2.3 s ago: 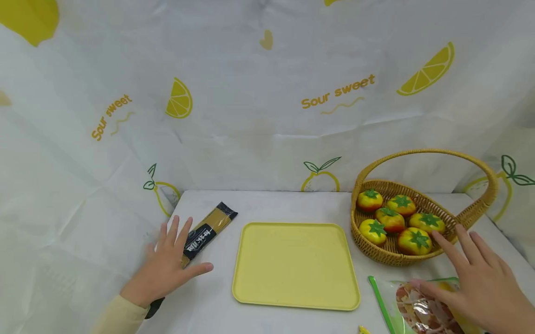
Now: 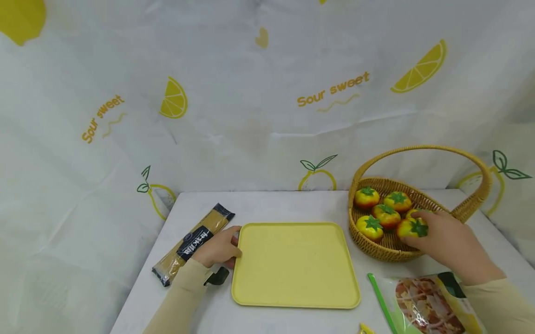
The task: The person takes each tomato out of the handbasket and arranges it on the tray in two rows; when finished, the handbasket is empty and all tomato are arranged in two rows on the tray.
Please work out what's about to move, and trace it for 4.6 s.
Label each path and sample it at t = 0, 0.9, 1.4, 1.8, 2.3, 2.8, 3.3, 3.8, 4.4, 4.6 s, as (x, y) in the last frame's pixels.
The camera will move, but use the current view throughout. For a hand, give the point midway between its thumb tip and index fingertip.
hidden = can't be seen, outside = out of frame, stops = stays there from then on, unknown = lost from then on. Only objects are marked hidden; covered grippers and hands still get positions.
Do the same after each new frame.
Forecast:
yellow-red tomato: (412, 230) (330, 220) (266, 227) (258, 233) (256, 236) (255, 237) (252, 236) stops
right hand: (418, 228) (329, 219) (266, 227) (258, 233) (256, 236) (255, 236) (259, 231) (344, 219) (425, 216) (426, 219)

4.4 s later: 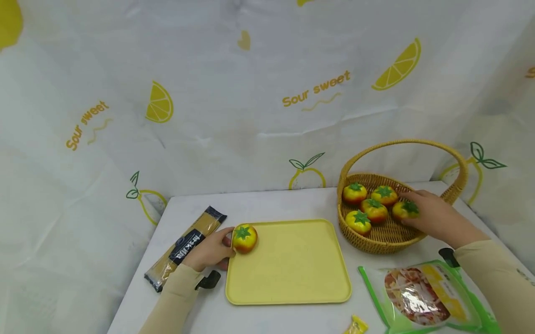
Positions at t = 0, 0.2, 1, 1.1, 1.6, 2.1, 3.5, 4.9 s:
yellow-red tomato: (407, 212) (405, 211) (406, 209) (406, 210) (386, 208) (333, 213) (280, 236) (278, 235)
right hand: (410, 209) (411, 212) (414, 210) (414, 210) (389, 207) (332, 214) (281, 237) (280, 233)

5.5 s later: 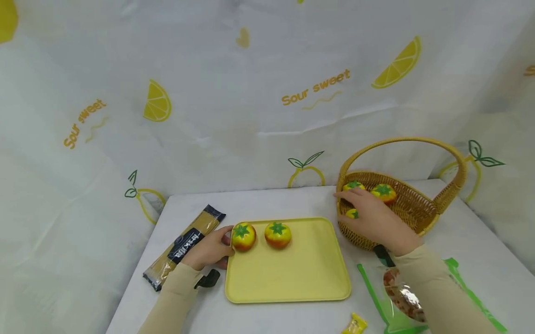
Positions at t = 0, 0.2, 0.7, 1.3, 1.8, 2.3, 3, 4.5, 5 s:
yellow-red tomato: (383, 194) (383, 194) (385, 194) (380, 194) (380, 194) (387, 193) (370, 199) (312, 234) (312, 234)
right hand: (342, 208) (372, 201) (392, 194) (387, 194) (388, 195) (394, 192) (374, 198) (318, 235) (318, 235)

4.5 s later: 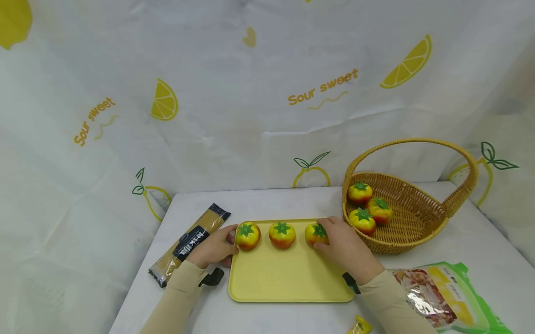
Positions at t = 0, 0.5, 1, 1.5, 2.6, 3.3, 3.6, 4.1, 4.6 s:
yellow-red tomato: (380, 211) (380, 211) (380, 211) (380, 211) (380, 208) (386, 208) (381, 206) (335, 215) (282, 238)
right hand: (323, 236) (323, 236) (323, 234) (337, 225) (385, 207) (389, 206) (385, 205) (341, 215) (286, 239)

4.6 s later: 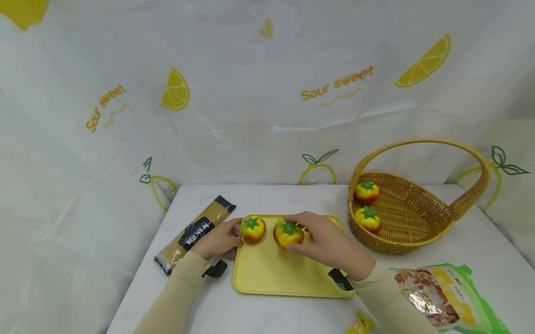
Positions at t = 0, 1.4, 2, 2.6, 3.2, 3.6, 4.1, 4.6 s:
yellow-red tomato: (288, 234) (252, 265) stops
right hand: (293, 235) (254, 266) (254, 264) (273, 247) (370, 214) (372, 215) (371, 218) (376, 213)

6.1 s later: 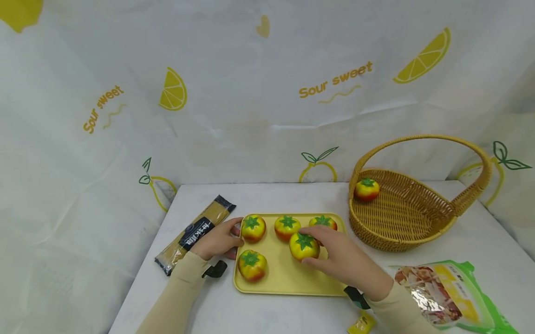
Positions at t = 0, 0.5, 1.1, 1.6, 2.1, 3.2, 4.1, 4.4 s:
yellow-red tomato: (304, 246) (294, 259) stops
right hand: (307, 248) (296, 261) (295, 263) (293, 262) (293, 262) (304, 253) (377, 189) (378, 185)

